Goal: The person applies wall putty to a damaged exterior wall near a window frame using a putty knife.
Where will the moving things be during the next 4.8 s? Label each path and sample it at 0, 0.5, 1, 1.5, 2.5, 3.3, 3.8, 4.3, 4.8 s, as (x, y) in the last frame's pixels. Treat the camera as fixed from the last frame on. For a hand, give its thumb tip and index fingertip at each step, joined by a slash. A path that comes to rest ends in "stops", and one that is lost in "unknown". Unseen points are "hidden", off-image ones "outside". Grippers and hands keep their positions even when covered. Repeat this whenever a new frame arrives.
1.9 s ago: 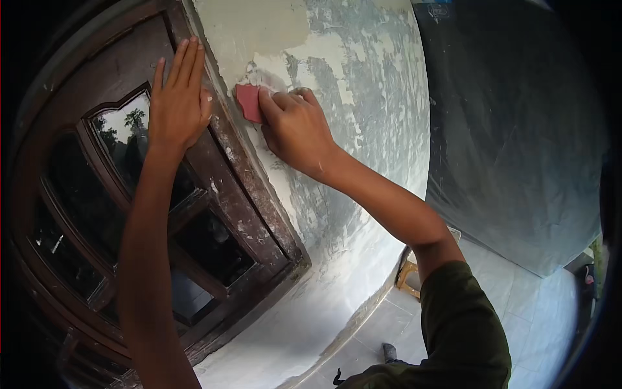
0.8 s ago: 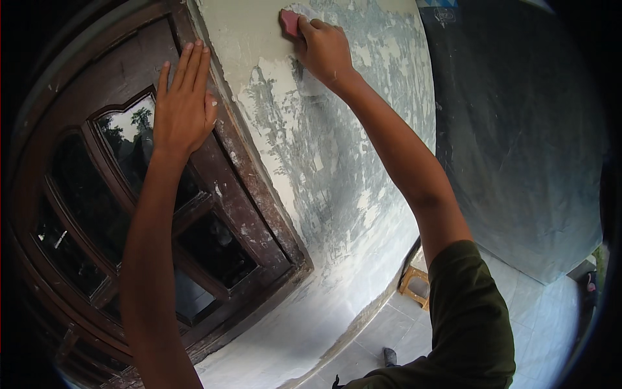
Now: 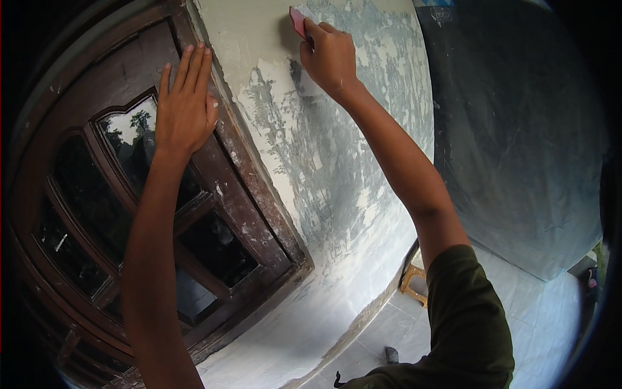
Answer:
red plastic putty knife: (300, 20) (305, 15) (299, 17) (266, 79) (262, 125) (421, 154) (442, 195) (454, 241) (448, 266)
right hand: (307, 44)/(304, 28) (312, 35)/(310, 23) (309, 35)/(303, 17) (281, 103)/(269, 78) (276, 137)/(265, 115) (424, 159)/(417, 159) (445, 200)/(441, 202) (456, 245)/(454, 247) (452, 267)/(450, 267)

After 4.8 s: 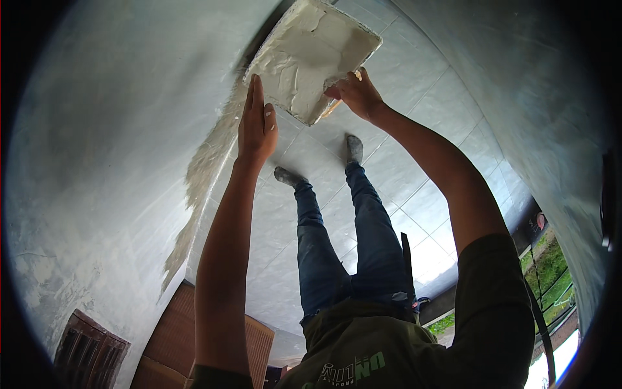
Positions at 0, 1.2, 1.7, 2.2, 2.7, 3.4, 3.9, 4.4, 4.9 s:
red plastic putty knife: (335, 88) (363, 79) (349, 81) (333, 97) (328, 88) (327, 92) (315, 101) (312, 72) (321, 63)
left hand: (265, 106)/(255, 75) (271, 124)/(264, 99) (265, 137)/(258, 112) (273, 138)/(263, 120) (282, 144)/(273, 127) (279, 148)/(268, 129) (272, 154)/(262, 135) (256, 160)/(240, 141) (245, 166)/(226, 143)
right hand: (343, 94)/(341, 91) (383, 78)/(376, 76) (359, 69)/(355, 71) (346, 85)/(342, 87) (341, 80)/(330, 81) (337, 82)/(327, 85) (322, 93)/(318, 96) (320, 77)/(309, 72) (329, 65)/(326, 59)

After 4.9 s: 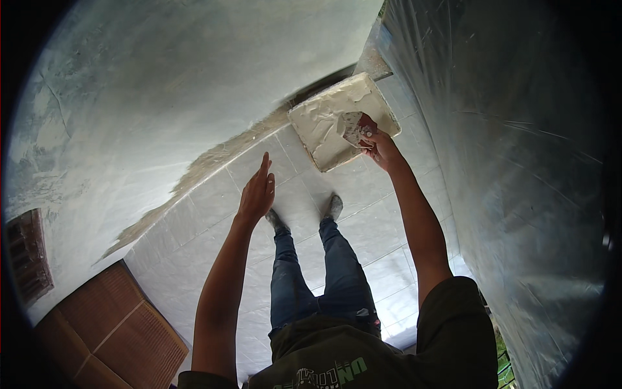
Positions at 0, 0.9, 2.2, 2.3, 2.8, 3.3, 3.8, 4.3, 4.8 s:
red plastic putty knife: (357, 129) (348, 170) (363, 164) (359, 167) (370, 137) (342, 69) outside hidden hidden
left hand: (270, 177)/(264, 152) (280, 194)/(277, 172) (277, 189)/(274, 167) (276, 190)/(273, 168) (274, 184)/(271, 161) (216, 92)/(209, 50) unknown
right hand: (362, 134)/(360, 128) (349, 173)/(350, 173) (362, 166)/(363, 165) (360, 171)/(361, 170) (373, 144)/(372, 137) (372, 71)/(349, 67) (151, 14)/outside unknown

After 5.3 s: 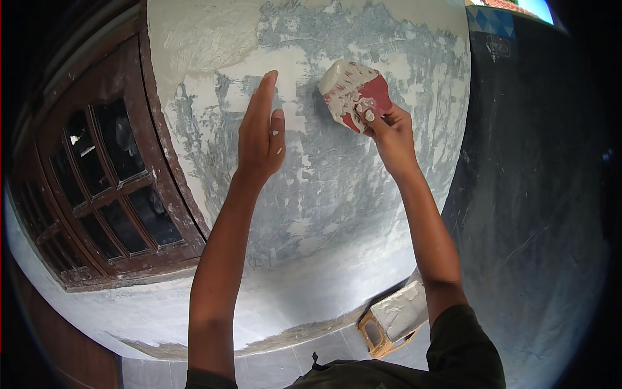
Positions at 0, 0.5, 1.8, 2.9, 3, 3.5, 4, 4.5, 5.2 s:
red plastic putty knife: (354, 94) (268, 19) (276, 81) (258, 70) (275, 19) (273, 28) (264, 20) (276, 33) (257, 58)
left hand: (277, 109)/(273, 75) (220, 101)/(202, 69) (225, 103)/(214, 67) unknown
right hand: (361, 109)/(355, 101) (285, 32)/(277, 18) (289, 89)/(280, 69) (277, 81)/(266, 62) (291, 39)/(281, 20) (290, 44)/(283, 28) (283, 34)/(274, 16) (293, 47)/(287, 33) (272, 74)/(265, 54)

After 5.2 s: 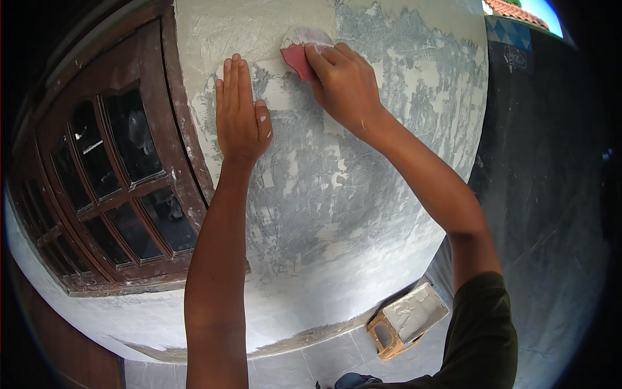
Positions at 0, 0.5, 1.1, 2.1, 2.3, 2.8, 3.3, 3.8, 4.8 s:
red plastic putty knife: (302, 53) (307, 25) (315, 26) (326, 5) (318, 58) (308, 59) (308, 63) (313, 15) (326, 4)
left hand: (257, 97)/(241, 59) (260, 95)/(243, 58) (262, 96)/(245, 58) (260, 97)/(243, 56) (256, 101)/(240, 61) (258, 100)/(245, 60) (258, 99)/(247, 61) (244, 110)/(240, 67) (239, 113)/(236, 70)
right hand: (317, 72)/(311, 51) (323, 43)/(316, 27) (332, 42)/(322, 25) (340, 26)/(335, 1) (332, 76)/(326, 54) (321, 76)/(316, 54) (322, 80)/(316, 57) (326, 35)/(321, 22) (340, 14)/(339, 5)

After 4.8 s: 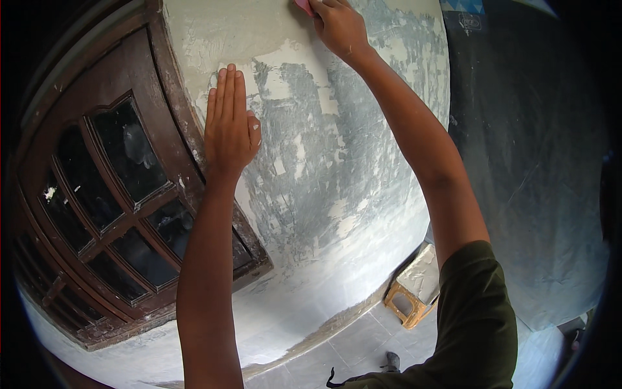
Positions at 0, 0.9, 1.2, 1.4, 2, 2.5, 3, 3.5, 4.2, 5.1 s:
red plastic putty knife: (305, 5) (284, 86) (302, 17) (279, 88) (296, 52) (309, 73) (305, 82) (299, 107) (311, 13) (307, 20)
right hand: (319, 13)/(317, 5) (300, 107)/(291, 86) (315, 35)/(305, 15) (299, 97)/(286, 74) (312, 72)/(299, 47) (322, 97)/(315, 73) (319, 100)/(309, 79) (316, 123)/(305, 98) (322, 33)/(320, 18) (315, 39)/(312, 23)

